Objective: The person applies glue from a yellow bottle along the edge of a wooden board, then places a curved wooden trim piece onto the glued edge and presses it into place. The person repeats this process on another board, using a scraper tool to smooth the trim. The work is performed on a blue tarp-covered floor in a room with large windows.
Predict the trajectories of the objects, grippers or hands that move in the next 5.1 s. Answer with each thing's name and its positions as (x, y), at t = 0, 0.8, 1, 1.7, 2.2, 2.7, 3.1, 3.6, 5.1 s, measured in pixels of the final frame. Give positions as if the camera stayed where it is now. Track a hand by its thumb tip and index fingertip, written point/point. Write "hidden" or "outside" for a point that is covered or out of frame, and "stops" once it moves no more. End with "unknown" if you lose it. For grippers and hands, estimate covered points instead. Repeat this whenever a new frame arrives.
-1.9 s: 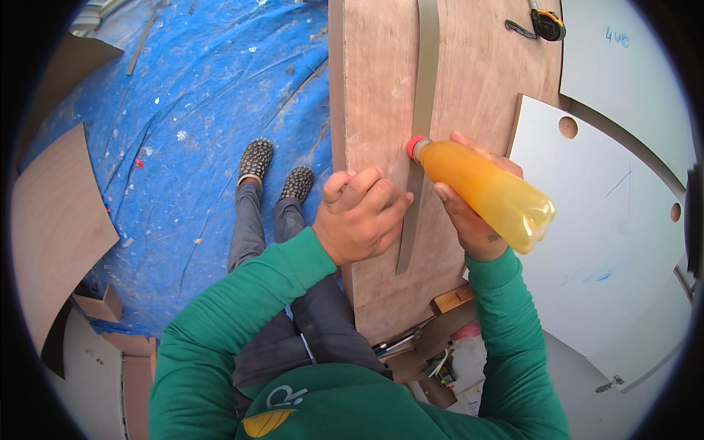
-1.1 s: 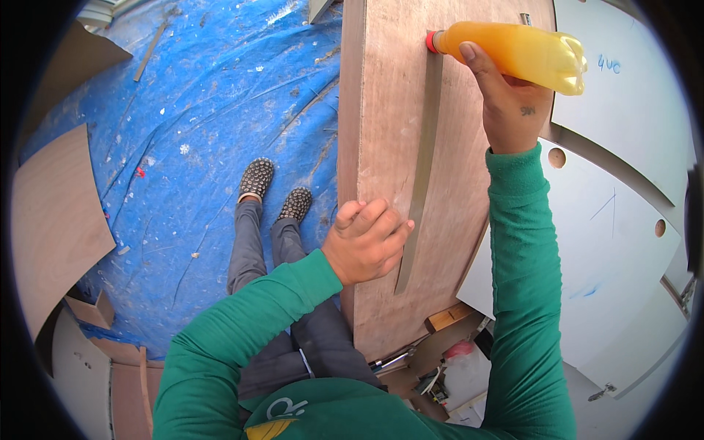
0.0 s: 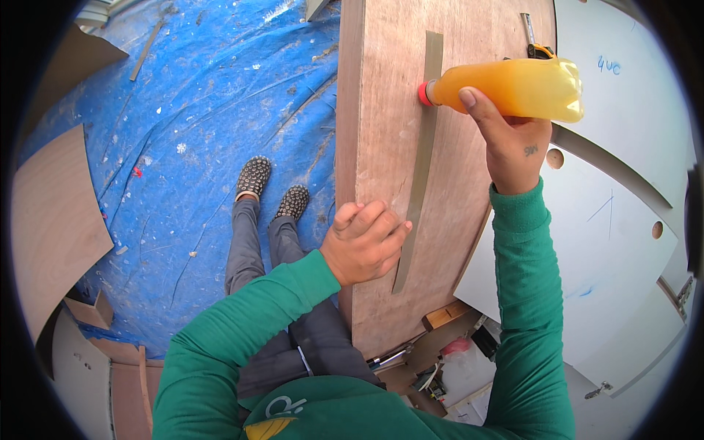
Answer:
yellow glue bottle with red cap: (504, 89) (511, 76) (514, 85) (505, 135) (516, 52) (486, 189) (506, 225) (484, 233) (497, 235)
left hand: (392, 243)/(407, 228) (391, 245)/(407, 231) (390, 245)/(407, 231) (391, 240)/(407, 226) (392, 239)/(407, 226) (390, 239)/(407, 226) (391, 239)/(405, 226) (390, 248)/(407, 233) (384, 279)/(403, 265)
right hand: (463, 87)/(478, 68) (461, 82)/(478, 63) (471, 84)/(486, 69) (469, 128)/(486, 111) (479, 42)/(487, 29) (445, 186)/(466, 160) (503, 233)/(507, 198) (454, 230)/(481, 202) (492, 236)/(496, 209)

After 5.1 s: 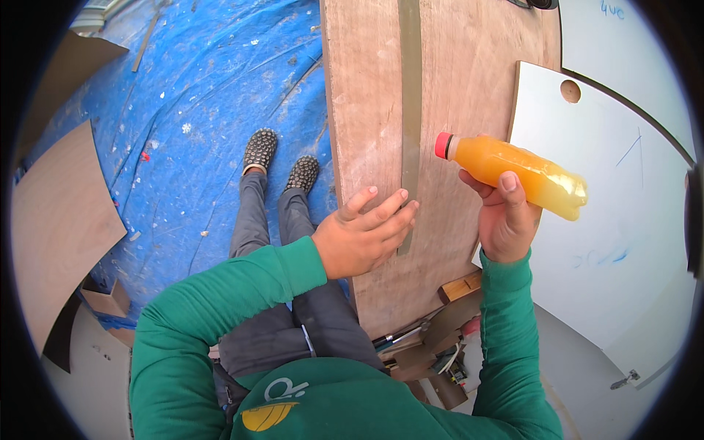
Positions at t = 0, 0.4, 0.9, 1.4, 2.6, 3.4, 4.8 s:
yellow glue bottle with red cap: (513, 174) (505, 162) (516, 158) (514, 142) (492, 91) (489, 108) (480, 46)
long olive-brown trim strip: (411, 99) (413, 98) (415, 79) (397, 50) (386, 31) stops
left hand: (387, 238)/(408, 220) (396, 239)/(413, 222) (395, 208)/(413, 192) (390, 198)/(408, 170) (390, 187)/(400, 149) (387, 192)/(399, 150) (390, 190)/(398, 158)
right hand: (506, 172)/(509, 145) (536, 164)/(500, 142) (552, 163)/(514, 136) (550, 147)/(512, 122) (508, 79)/(488, 73) (432, 104)/(472, 71) (416, 48)/(433, 26)

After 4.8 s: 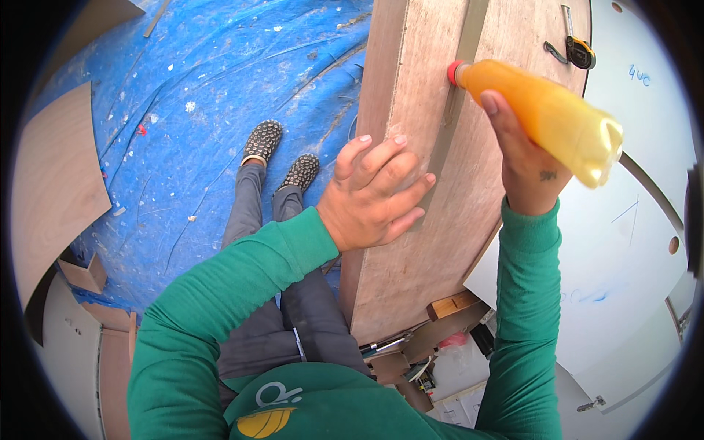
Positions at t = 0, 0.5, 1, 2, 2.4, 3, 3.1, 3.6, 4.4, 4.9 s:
yellow glue bottle with red cap: (539, 114) (512, 190) (552, 86) (519, 183) (504, 210) (503, 200) (497, 215) (507, 176) (500, 205) (523, 157)
left hand: (410, 215)/(426, 188) (411, 214)/(428, 187) (409, 214)/(425, 187) (398, 234)/(412, 221) (396, 236)/(410, 223) (389, 239)/(406, 222) stops
right hand: (481, 97)/(502, 80) (460, 172)/(486, 144) (498, 72)/(515, 64) (462, 175)/(503, 148) (451, 199)/(488, 169) (451, 183)/(493, 155) (458, 199)/(495, 172) (520, 176)/(510, 157) (447, 193)/(485, 161) (469, 143)/(494, 120)

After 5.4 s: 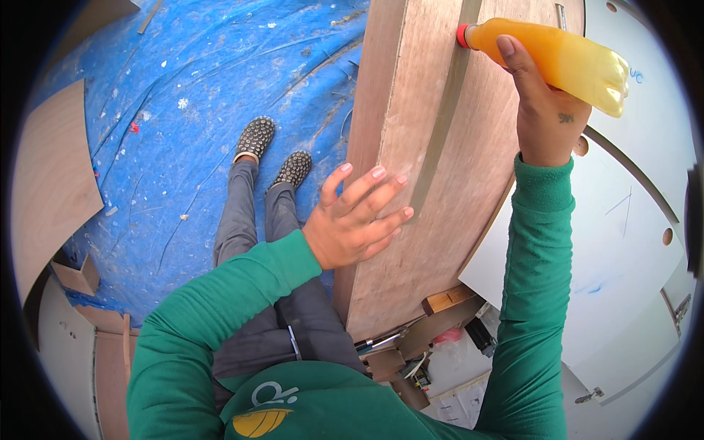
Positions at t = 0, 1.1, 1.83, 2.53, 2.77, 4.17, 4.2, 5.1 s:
yellow glue bottle with red cap: (548, 59) (537, 95) (492, 201) (484, 229) (481, 233) (490, 210) (487, 214) (445, 274)
left hand: (382, 232)/(406, 215) (385, 231)/(406, 215) (385, 232)/(402, 216) (358, 236)/(378, 221) (360, 233)/(374, 213) (272, 239)/(262, 218) stops
right hand: (497, 48)/(520, 38) (486, 76)/(503, 67) (441, 192)/(476, 161) (437, 213)/(484, 182) (435, 219)/(484, 190) (429, 206)/(484, 175) (428, 211)/(482, 181) (411, 268)/(453, 239)

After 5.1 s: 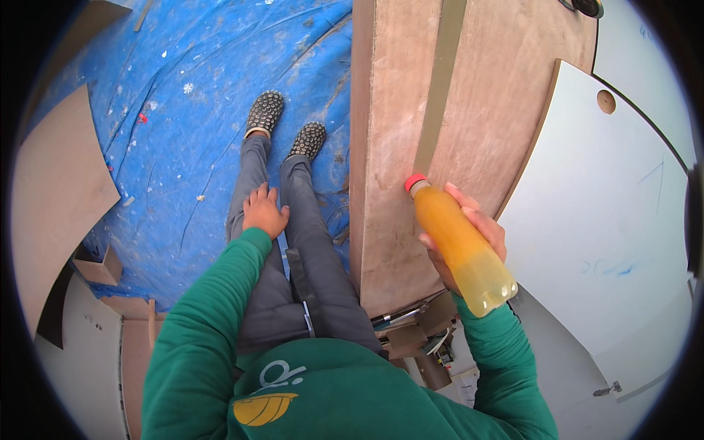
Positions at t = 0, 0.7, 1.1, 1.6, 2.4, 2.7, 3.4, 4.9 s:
yellow glue bottle with red cap: (459, 243) (469, 237) (490, 206) (477, 230) (496, 190) (486, 204) (486, 203) (511, 167)
right hand: (420, 236)/(467, 202) (424, 235)/(467, 205) (440, 197)/(492, 168) (431, 225)/(480, 196) (436, 175)/(495, 141) (433, 185)/(490, 148) (429, 190)/(488, 156) (451, 143)/(502, 116)

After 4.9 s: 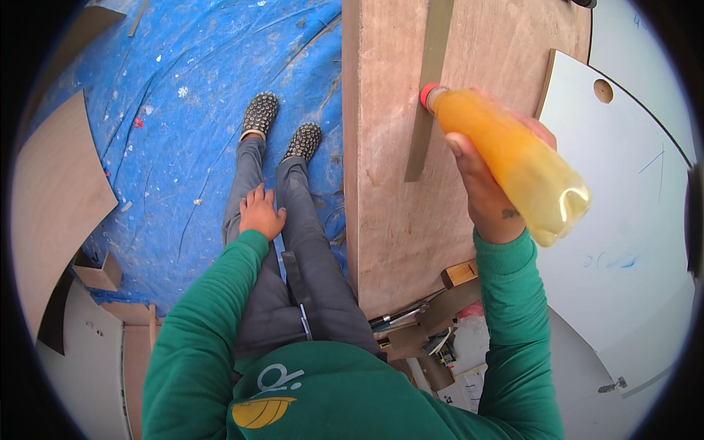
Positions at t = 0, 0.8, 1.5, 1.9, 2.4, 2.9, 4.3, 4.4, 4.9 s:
yellow glue bottle with red cap: (507, 157) (534, 65) outside outside (500, 169) (459, 239) (422, 277) (423, 276) (419, 267)
left hand: (281, 211)/(270, 190) (281, 211)/(270, 190) (279, 210)/(268, 190) (279, 211)/(267, 190) (278, 209)/(267, 190) (275, 209)/(264, 189) (213, 188)/(203, 166) (221, 201)/(214, 175) (248, 338)/(243, 327)
right hand: (444, 136)/(496, 105) (463, 54)/(473, 36) outside outside (443, 152)/(484, 119) (420, 231)/(460, 202) (440, 266)/(417, 271) (441, 267)/(418, 271) (439, 260)/(416, 258)

